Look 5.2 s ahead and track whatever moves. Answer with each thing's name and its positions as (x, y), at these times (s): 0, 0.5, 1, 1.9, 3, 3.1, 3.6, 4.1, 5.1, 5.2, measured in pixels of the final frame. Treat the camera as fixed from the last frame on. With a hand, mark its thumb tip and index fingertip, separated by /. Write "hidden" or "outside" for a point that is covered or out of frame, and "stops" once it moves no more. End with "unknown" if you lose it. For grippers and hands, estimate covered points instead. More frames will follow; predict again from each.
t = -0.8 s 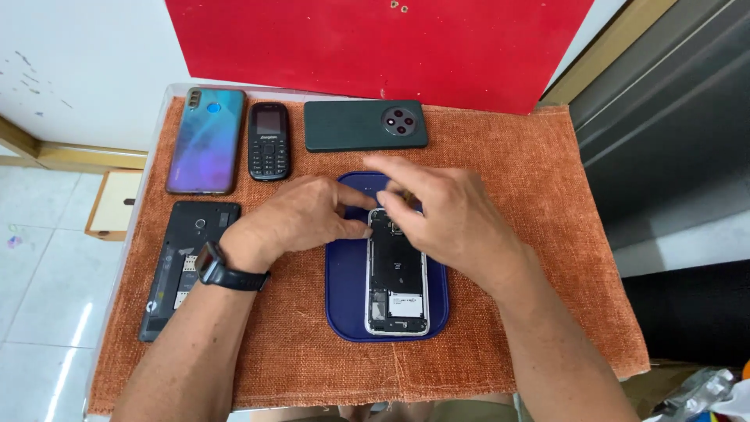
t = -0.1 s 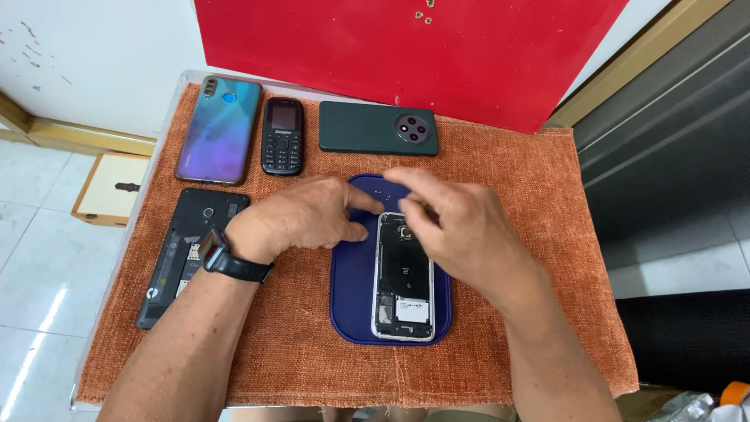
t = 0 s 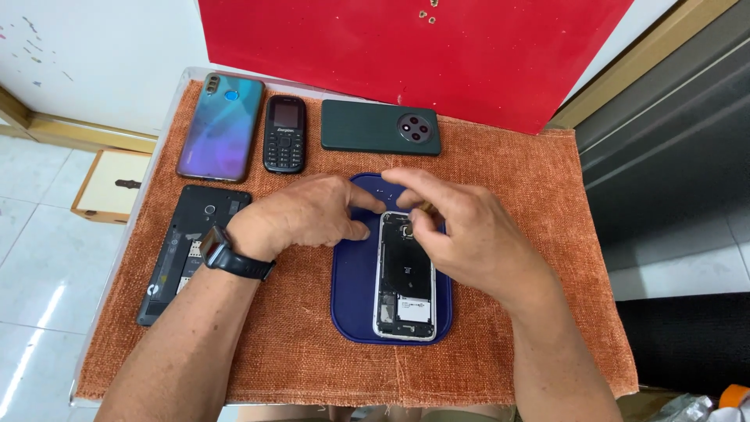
right hand: (416, 215)/(382, 173) (411, 201)/(398, 172) (423, 198)/(400, 173) (419, 208)/(401, 191) (405, 199)/(404, 172) (415, 205)/(386, 172) (404, 204)/(394, 177) (412, 216)/(385, 171) (400, 204)/(390, 176) (406, 205)/(385, 179)

